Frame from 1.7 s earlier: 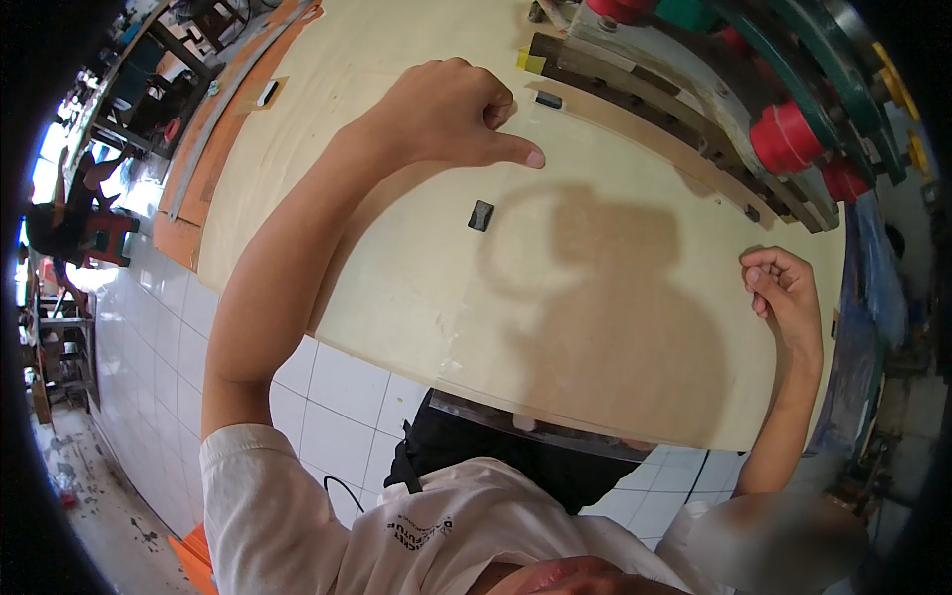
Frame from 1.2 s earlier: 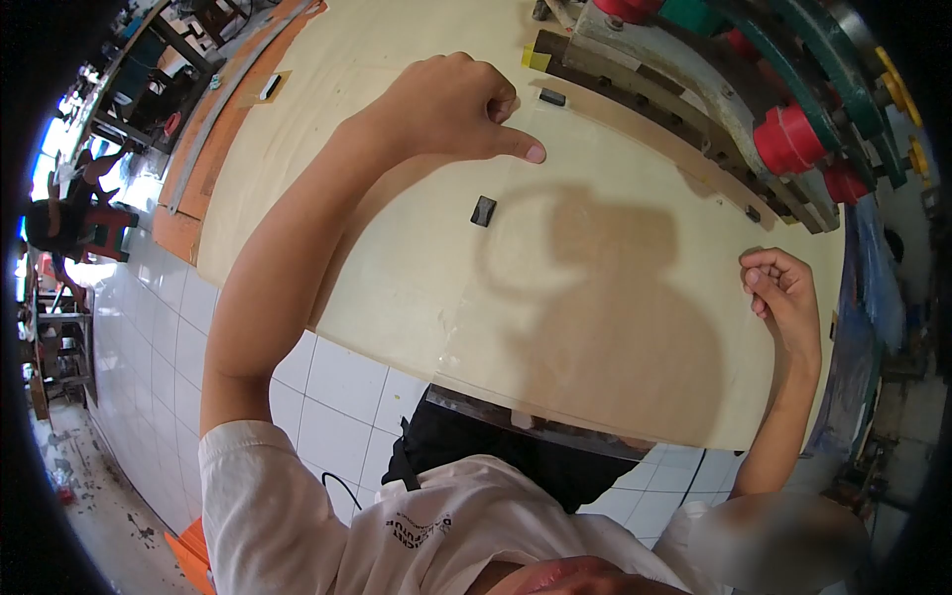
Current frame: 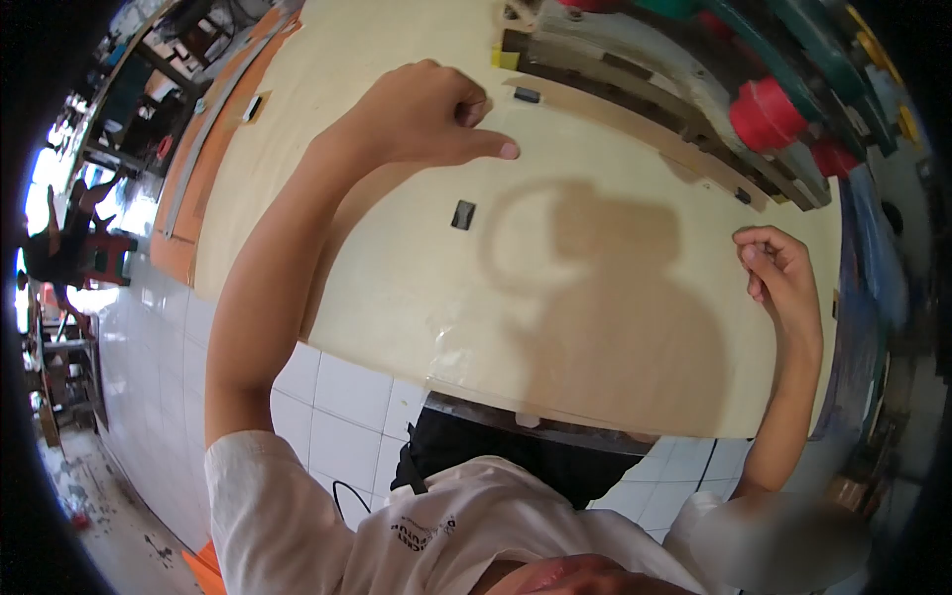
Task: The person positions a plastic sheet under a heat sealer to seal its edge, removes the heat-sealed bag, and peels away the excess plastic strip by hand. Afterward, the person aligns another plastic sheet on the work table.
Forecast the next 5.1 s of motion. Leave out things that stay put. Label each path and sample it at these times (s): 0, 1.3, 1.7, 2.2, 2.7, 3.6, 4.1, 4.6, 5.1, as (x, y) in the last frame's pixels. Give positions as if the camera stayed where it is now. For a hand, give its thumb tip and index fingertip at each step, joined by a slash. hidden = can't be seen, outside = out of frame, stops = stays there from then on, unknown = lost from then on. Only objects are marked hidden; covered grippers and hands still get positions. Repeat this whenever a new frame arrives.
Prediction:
left hand: (506, 150)/(437, 129) (505, 164)/(508, 122) (507, 163)/(516, 117) (501, 168)/(508, 117) (501, 170)/(510, 114) (502, 171)/(514, 113) (502, 171)/(512, 112) (504, 171)/(515, 115) (497, 166)/(510, 116)
right hand: (741, 247)/(735, 240) (742, 243)/(746, 227) (726, 261)/(742, 217) stops

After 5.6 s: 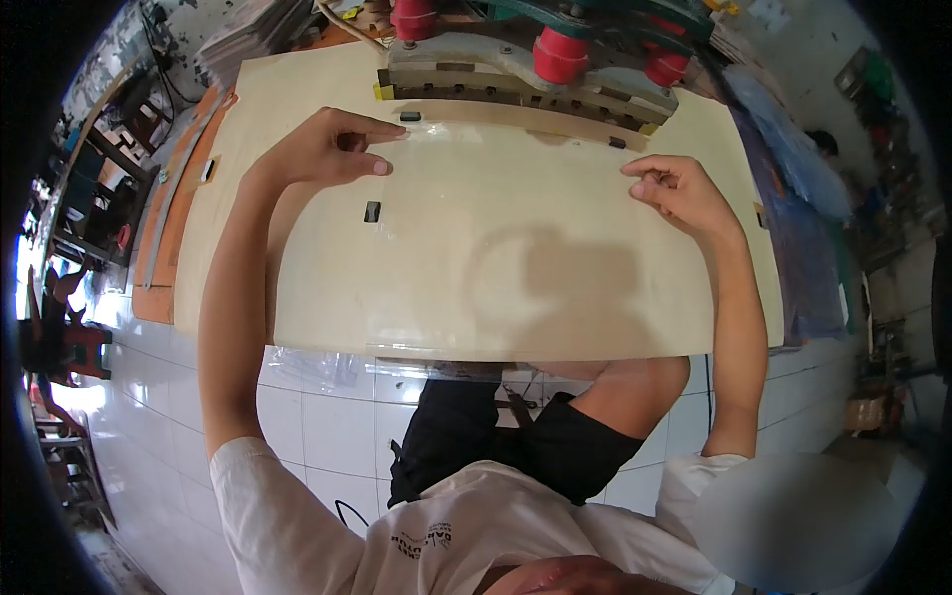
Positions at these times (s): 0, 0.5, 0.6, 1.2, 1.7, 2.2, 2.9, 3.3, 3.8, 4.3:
clear plastic sheet: (515, 242) (513, 244) (512, 245) (530, 235) (530, 230) (530, 233) (520, 239) (520, 241) (516, 250) (520, 241)

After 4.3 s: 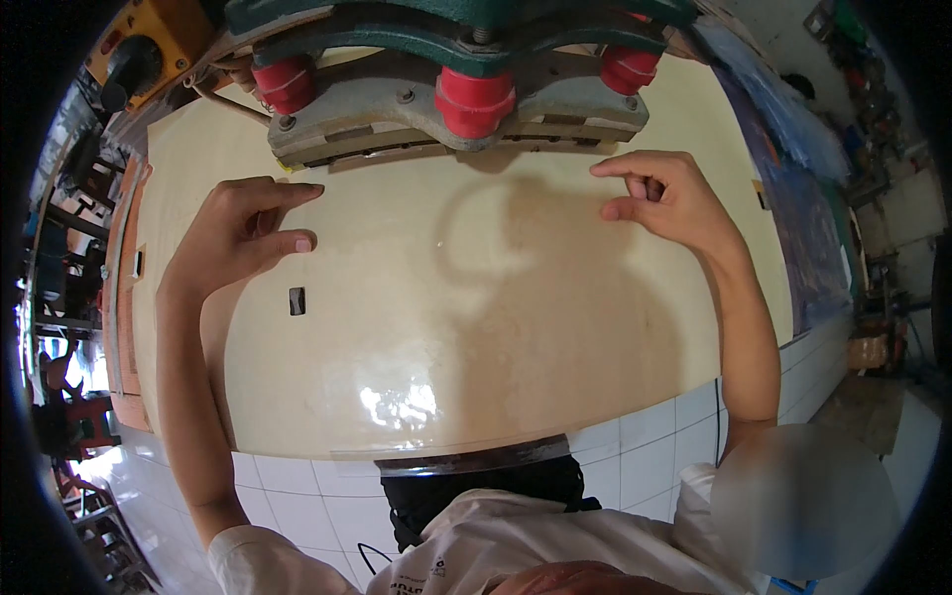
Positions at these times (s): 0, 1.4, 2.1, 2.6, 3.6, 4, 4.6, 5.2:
clear plastic sheet: (478, 299) (457, 298) (457, 299) (469, 303) (469, 304) (471, 304) (470, 304) (459, 298)

